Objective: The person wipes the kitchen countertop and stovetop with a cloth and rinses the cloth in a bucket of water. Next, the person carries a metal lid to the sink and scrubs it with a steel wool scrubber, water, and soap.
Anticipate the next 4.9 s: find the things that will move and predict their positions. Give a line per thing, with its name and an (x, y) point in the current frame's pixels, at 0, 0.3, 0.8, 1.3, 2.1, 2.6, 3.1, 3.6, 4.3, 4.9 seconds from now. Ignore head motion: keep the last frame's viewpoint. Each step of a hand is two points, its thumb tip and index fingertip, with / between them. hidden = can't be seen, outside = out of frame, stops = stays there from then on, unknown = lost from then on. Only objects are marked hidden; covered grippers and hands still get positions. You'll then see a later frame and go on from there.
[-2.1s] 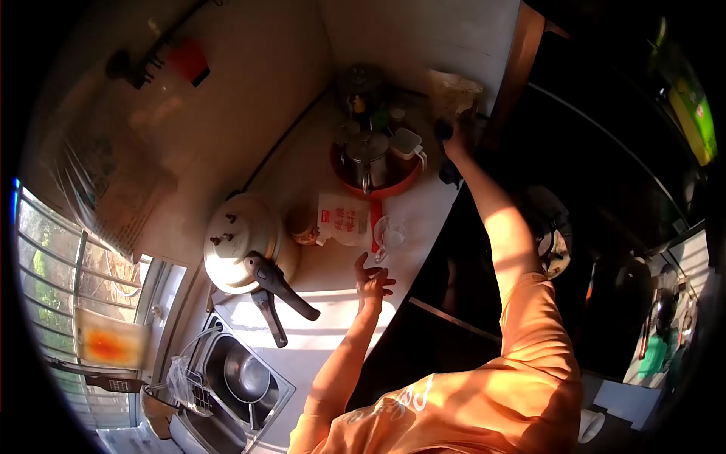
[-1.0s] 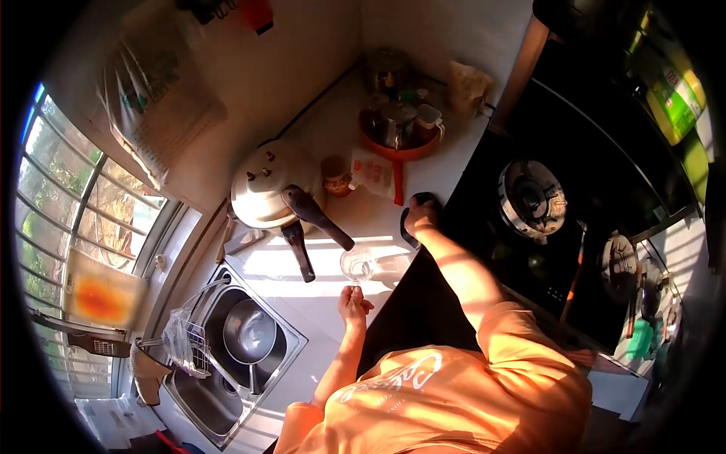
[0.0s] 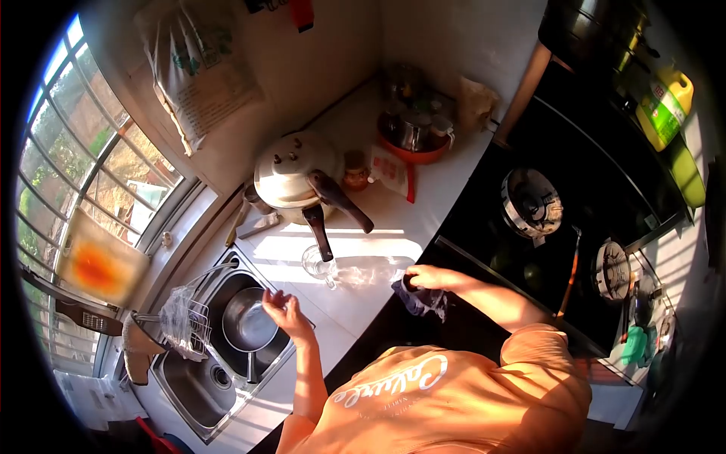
dark purple cloth: (421, 297) (432, 135) (357, 101) (360, 105) (341, 146) (368, 160) (405, 224) (406, 227) (400, 212) (485, 207)
white and red seasoning packet: (392, 173) (392, 173) (392, 173) (392, 173) (394, 165) (369, 136) (391, 125) (383, 100) (389, 115) (394, 117)
left hand: (293, 299)/(268, 289) (390, 181)/(383, 165) (391, 180)/(386, 182) (382, 178)/(375, 184) (386, 168)/(386, 173) (354, 132)/(356, 134) (372, 126)/(374, 125) (377, 95)/(376, 99) (384, 107)/(378, 113) (442, 177)/(440, 163)
right hand: (411, 285)/(407, 283) (439, 115)/(429, 110) (361, 88)/(366, 83) (350, 107)/(353, 102) (349, 152)/(333, 143) (369, 168)/(362, 162) (409, 245)/(402, 227) (412, 242)/(405, 229) (404, 225)/(399, 210) (494, 195)/(480, 189)

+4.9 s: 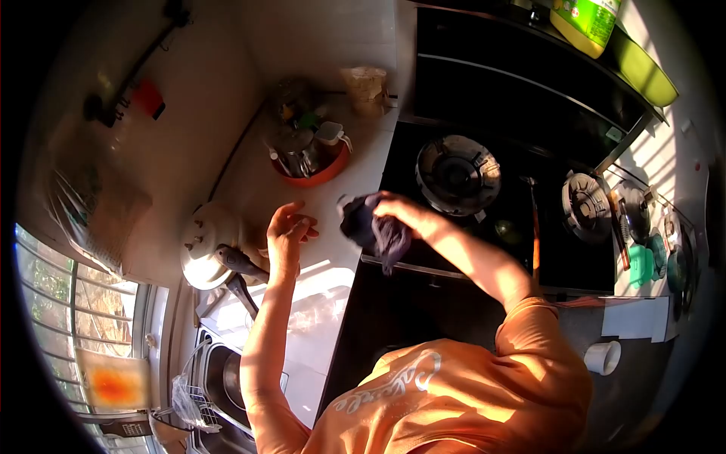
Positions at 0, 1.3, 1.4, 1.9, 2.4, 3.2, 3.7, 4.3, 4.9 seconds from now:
dark purple cloth: (373, 228) (403, 124) (398, 130) (408, 231) (410, 208) (385, 245) (563, 303) (552, 160) (500, 140)
metal ladle with long wooden handle: (535, 236) (535, 236) (535, 236) (535, 236) (535, 236) (535, 236) (535, 236) (515, 204) (461, 181)
left hand: (305, 222)/(302, 205) (338, 206)/(337, 198) (332, 216)/(330, 208) (346, 286)/(345, 276) (345, 308)/(344, 301) (372, 299)/(371, 291) (522, 278)/(517, 261) (532, 223)/(525, 199) (490, 213)/(479, 175)
right hand: (376, 211)/(362, 208) (396, 127)/(397, 131) (388, 140)/(393, 138) (409, 259)/(412, 232) (405, 220)/(415, 206) (397, 265)/(388, 252) (574, 303)/(572, 284) (565, 146)/(567, 148) (500, 149)/(492, 140)

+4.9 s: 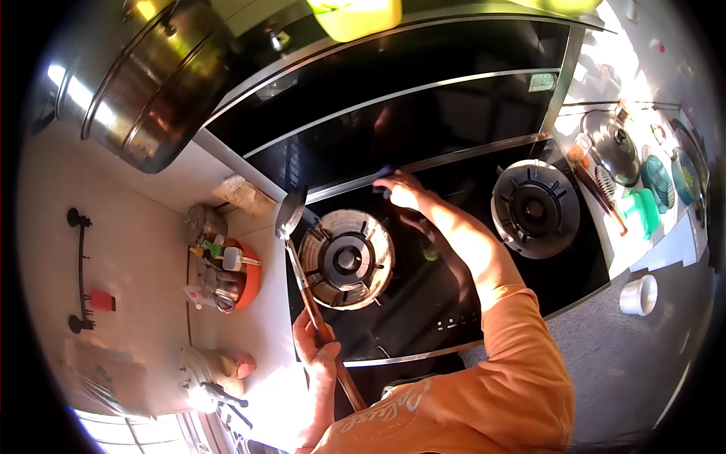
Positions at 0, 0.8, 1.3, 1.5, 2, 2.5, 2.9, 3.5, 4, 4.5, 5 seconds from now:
dark purple cloth: (388, 182) (422, 248) (334, 359) (452, 334) (488, 286) (593, 259) (589, 194) (487, 155) (568, 173) (589, 260) (507, 361)
metal ladle with long wooden handle: (312, 306) (289, 337) (286, 363) (304, 365) (361, 351) (424, 290) (425, 266) (420, 267) (420, 267) (426, 264) (434, 276)
left hand: (337, 347)/(312, 309) (306, 386)/(279, 352) (300, 424)/(278, 393) (308, 430)/(291, 399) (360, 413)/(356, 377) (444, 305)/(441, 275) (442, 288)/(431, 263) (443, 285)/(433, 269) (442, 287)/(434, 270) (443, 285)/(432, 267) (447, 331)/(435, 295)
right hand: (392, 193)/(378, 186) (423, 277)/(416, 262) (348, 377)/(337, 371) (456, 354)/(455, 347) (474, 314)/(474, 299) (591, 281)/(589, 268) (594, 189)/(592, 176) (500, 152)/(495, 153) (574, 190)/(567, 180) (579, 277)/(586, 263) (526, 352)/(522, 347)

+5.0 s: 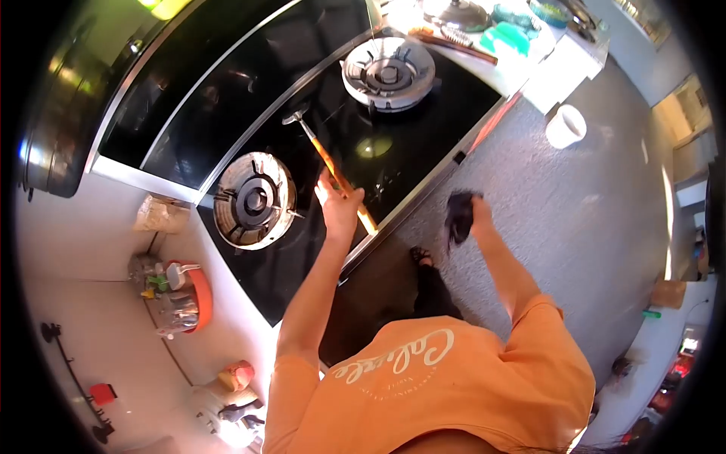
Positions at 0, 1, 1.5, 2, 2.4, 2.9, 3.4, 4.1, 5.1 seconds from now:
dark purple cloth: (459, 216) (356, 276) (416, 208) (345, 287) (497, 161) (493, 78) (492, 77) (490, 63) (494, 68)
brown wooden tube with sticks: (456, 47) (456, 47) (456, 47) (456, 47) (456, 47) (456, 47) (456, 47) (457, 52) (480, 40)
left hand: (361, 193)/(329, 168) (349, 331)/(343, 319) (363, 343)/(359, 337) (351, 350)/(350, 344) (380, 308)/(377, 297) (464, 176)/(459, 168) (461, 123)/(458, 114) (475, 53)/(476, 46) (491, 35)/(493, 31)
right hand: (470, 197)/(464, 195) (355, 254)/(348, 254) (414, 205)/(419, 197) (349, 271)/(350, 273) (492, 168)/(498, 159) (502, 81)/(503, 80) (502, 81)/(500, 80) (496, 74)/(488, 66) (457, 58)/(453, 54)

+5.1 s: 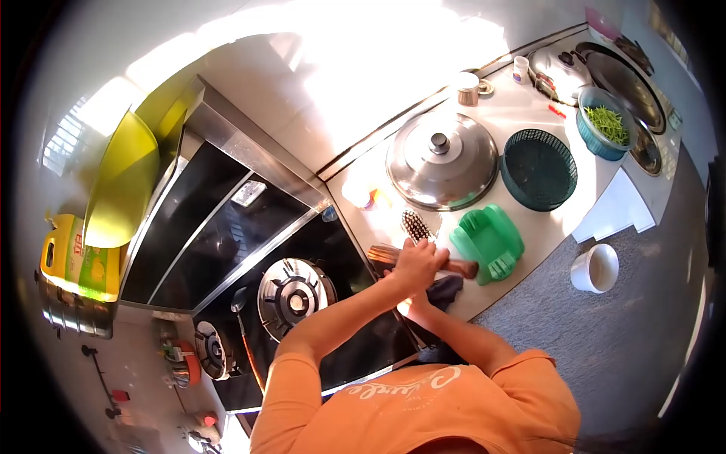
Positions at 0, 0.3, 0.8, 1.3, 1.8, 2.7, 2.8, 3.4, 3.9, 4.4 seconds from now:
dark purple cloth: (442, 292) (415, 283) (433, 297) (422, 292) (411, 280) (413, 286) (422, 295) (399, 287) (375, 201) (409, 278)
brown wooden tube with sticks: (424, 261) (431, 261) (420, 258) (420, 258) (420, 258) (420, 258) (420, 258) (393, 228) (302, 247) (356, 271)
small orange block: (373, 196) (373, 196) (373, 196) (377, 199) (359, 187) (351, 198) stops
small white bottle: (356, 193) (356, 193) (356, 193) (354, 195) (330, 179) stops
black and white bristle brush: (416, 226) (416, 226) (416, 226) (416, 226) (416, 226) (416, 226) (416, 226) (416, 226) (416, 226) (441, 267)
left hand: (434, 265)/(441, 258) (449, 272)/(454, 265) (406, 249)/(410, 233) (394, 198)/(383, 201) (365, 183)/(348, 183) (389, 221)/(394, 208) (410, 258)/(423, 248) (385, 234)/(386, 216) (331, 261)/(319, 245) (357, 268)/(349, 256)
right hand: (389, 280)/(388, 271) (394, 283)/(387, 275) (395, 293)/(390, 283) (395, 294)/(387, 285) (395, 294)/(388, 283) (394, 295)/(386, 285) (395, 297)/(385, 286) (390, 260)/(390, 254) (365, 194)/(365, 184) (378, 270)/(375, 259)

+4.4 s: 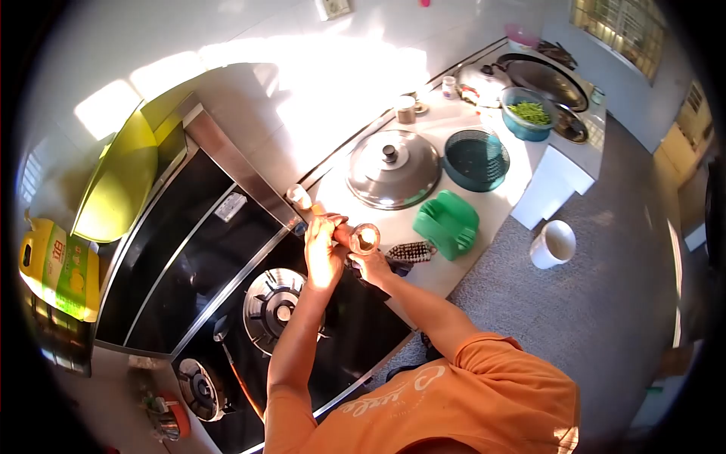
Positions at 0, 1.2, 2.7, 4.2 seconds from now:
dark purple cloth: (386, 269) (399, 304) (507, 211) (475, 241)
brown wooden tube with sticks: (349, 236) (385, 237) (413, 200) (413, 200)
green plastic container: (446, 224) (446, 224) (429, 216) (397, 135)
large metal lid with knob: (392, 168) (392, 168) (392, 168) (398, 100)
left hand: (348, 237)/(343, 221) (378, 235)/(385, 232) (446, 231)/(443, 219) (409, 124)/(404, 109)
right hand: (356, 267)/(352, 257) (395, 306)/(389, 294) (498, 201)/(492, 198) (450, 243)/(428, 228)

